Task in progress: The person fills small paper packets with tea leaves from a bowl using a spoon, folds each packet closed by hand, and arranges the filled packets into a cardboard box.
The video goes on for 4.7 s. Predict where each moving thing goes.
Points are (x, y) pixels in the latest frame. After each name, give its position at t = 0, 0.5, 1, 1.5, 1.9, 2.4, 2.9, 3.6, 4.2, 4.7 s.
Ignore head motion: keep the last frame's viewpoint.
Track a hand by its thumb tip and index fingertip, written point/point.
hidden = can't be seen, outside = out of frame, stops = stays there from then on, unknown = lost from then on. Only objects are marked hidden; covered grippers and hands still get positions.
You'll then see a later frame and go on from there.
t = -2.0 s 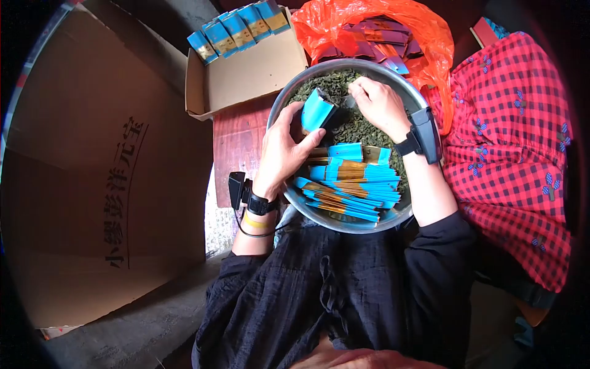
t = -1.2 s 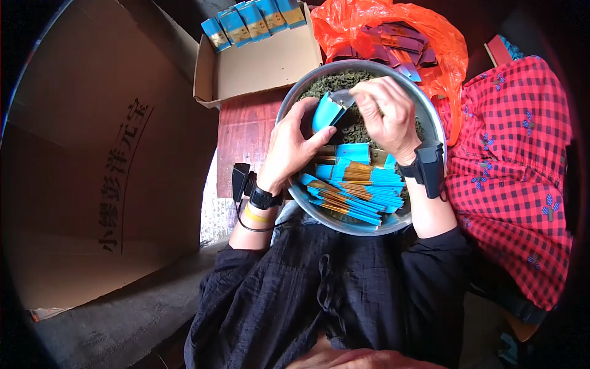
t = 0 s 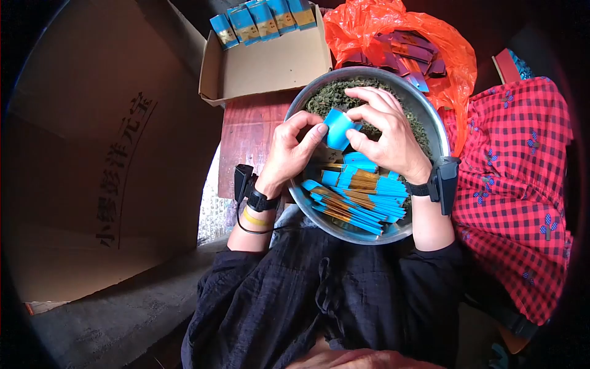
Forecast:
blue and gold paper packet: (336, 132) (338, 136) (334, 136) (333, 137) (331, 129) (330, 127) (326, 124) (324, 132) (327, 124) (327, 122)
left hand: (324, 129)/(323, 129) (325, 130)/(325, 130) (336, 139)/(338, 130) (332, 131)/(330, 134) (326, 131)/(327, 132) (332, 138)/(333, 127) (330, 132)/(330, 118) (333, 139)/(336, 127) (324, 130)/(329, 125) (325, 130)/(329, 126)
right hand: (353, 133)/(357, 122) (349, 142)/(357, 131) (349, 141)/(354, 130) (347, 146)/(357, 133) (347, 123)/(352, 109) (341, 140)/(353, 121) (338, 131)/(351, 125) (342, 128)/(349, 122) (338, 134)/(349, 129) (337, 136)/(347, 132)

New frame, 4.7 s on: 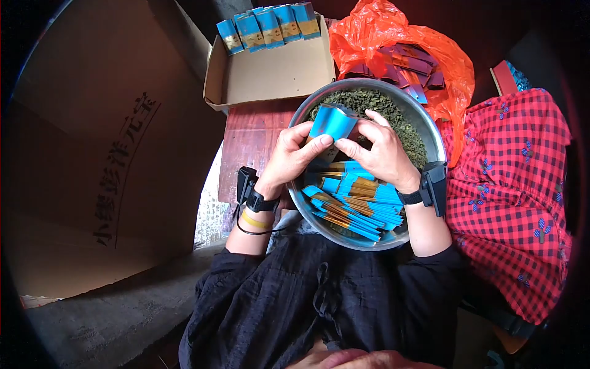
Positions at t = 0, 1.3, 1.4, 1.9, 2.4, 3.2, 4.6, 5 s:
blue and gold paper packet: (330, 131) (344, 115) (344, 117) (310, 107) (306, 107) (229, 37) (236, 28) (232, 33)
left hand: (329, 138)/(332, 135) (342, 147)/(328, 112) (346, 150)/(331, 109) (329, 136)/(316, 102) (327, 136)/(318, 105) (244, 52)/(235, 51) (245, 44)/(245, 44) (275, 88)/(274, 77)
right hand: (340, 145)/(349, 141) (355, 121)/(361, 128) (351, 124)/(359, 130) (360, 119)/(354, 115) (358, 121)/(353, 117) (359, 127)/(356, 124) (416, 135)/(409, 177) (443, 253)/(417, 275)

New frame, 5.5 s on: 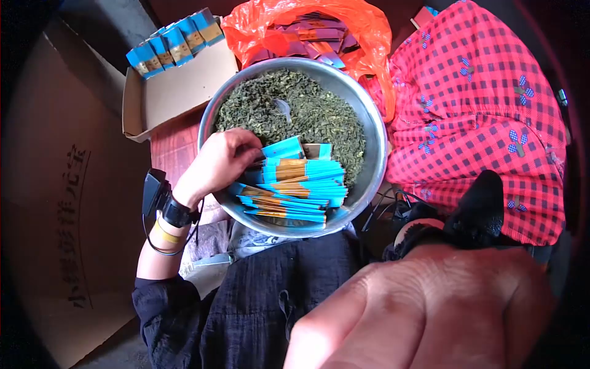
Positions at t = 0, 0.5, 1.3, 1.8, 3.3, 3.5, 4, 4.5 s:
small clear plastic spoon: (284, 109) (284, 109) hidden hidden hidden hidden hidden (270, 107)
blue and gold paper packet: (275, 152) (262, 158) (214, 116) (212, 98) (208, 120) (199, 133) (200, 132) (193, 119)
left hand: (256, 155)/(257, 147) (237, 156)/(236, 159) (231, 121)/(235, 122) (234, 124)/(236, 126) (258, 143)/(238, 107) (257, 144)/(239, 109) (255, 141)/(241, 108) (246, 131)/(227, 108)
right hand: (429, 267)/(401, 274) (402, 190)/(372, 201) (267, 85)/(258, 88) (273, 98)/(267, 97) (267, 117)/(265, 119) (253, 147)/(255, 137) (245, 130)/(253, 122) (279, 111)/(277, 101)

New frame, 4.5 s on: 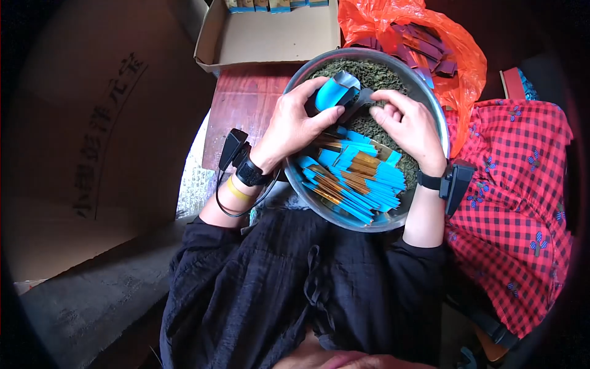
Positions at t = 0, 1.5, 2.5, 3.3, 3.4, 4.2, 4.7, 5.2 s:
small clear plastic spoon: (363, 97) (414, 82) (383, 96) (385, 71) (391, 79) (370, 73) (370, 78) (369, 82)
blue and gold paper packet: (335, 94) (352, 84) (344, 77) (345, 88) (343, 87) (328, 85) (328, 88) (323, 90)
left hand: (339, 111)/(326, 80) (352, 105)/(343, 65) (350, 96)/(333, 60) (351, 104)/(340, 64) (350, 102)/(337, 63) (340, 103)/(322, 66) (343, 107)/(324, 68) (337, 71)/(339, 69)
right hand: (375, 108)/(375, 97) (432, 74)/(420, 75) (388, 83)/(383, 86) (412, 77)/(410, 73) (422, 77)/(417, 74) (387, 74)/(384, 67) (356, 100)/(354, 79) (358, 105)/(348, 92)

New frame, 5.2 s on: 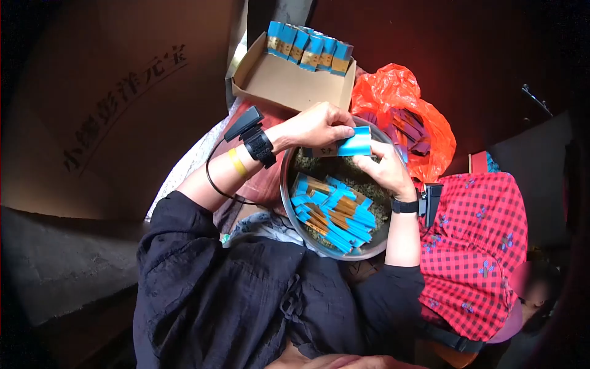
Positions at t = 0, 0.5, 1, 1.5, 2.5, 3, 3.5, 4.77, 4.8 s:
blue and gold paper packet: (341, 143) (317, 57) (317, 52) (331, 60) stops
blue and gold paper packet: hidden hidden hidden (322, 185) (345, 194) (352, 180) (339, 164) (348, 144) (348, 145)
left hand: (351, 133)/(351, 131) (313, 51)/(310, 48) (321, 48)/(318, 46) (320, 122)/(319, 121) (341, 186)/(345, 181) (343, 171)/(344, 169) (338, 131)/(343, 130) (343, 162)/(349, 128) (343, 162)/(349, 128)
right hand: (356, 160)/(351, 150) (379, 138)/(377, 125) (370, 141)/(367, 129) (372, 141)/(368, 134) (368, 143)/(362, 135) (370, 142)/(362, 135) (352, 167)/(346, 164) (371, 135)/(354, 138) (373, 134)/(355, 137)

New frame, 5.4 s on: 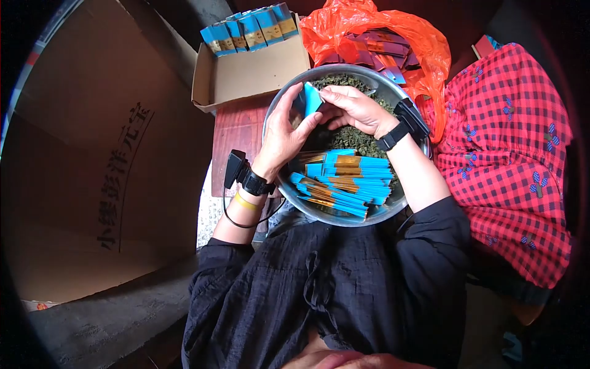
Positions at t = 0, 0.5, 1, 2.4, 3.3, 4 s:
small clear plastic spoon: (371, 93) (371, 93) (371, 93) (351, 83) (354, 84) (361, 85)
blue and gold paper packet: (308, 103) (322, 122) (321, 124) (320, 121) (319, 118) (316, 114)
left hand: (320, 116)/(299, 83) (328, 136)/(322, 98) (330, 138)/(326, 106) (327, 134)/(321, 103) (328, 132)/(317, 100) (328, 127)/(313, 97)
right hand: (324, 90)/(314, 98) (329, 118)/(324, 117) (324, 121)/(325, 123) (364, 78)/(367, 74) (356, 62)/(353, 77) (362, 66)/(367, 69)

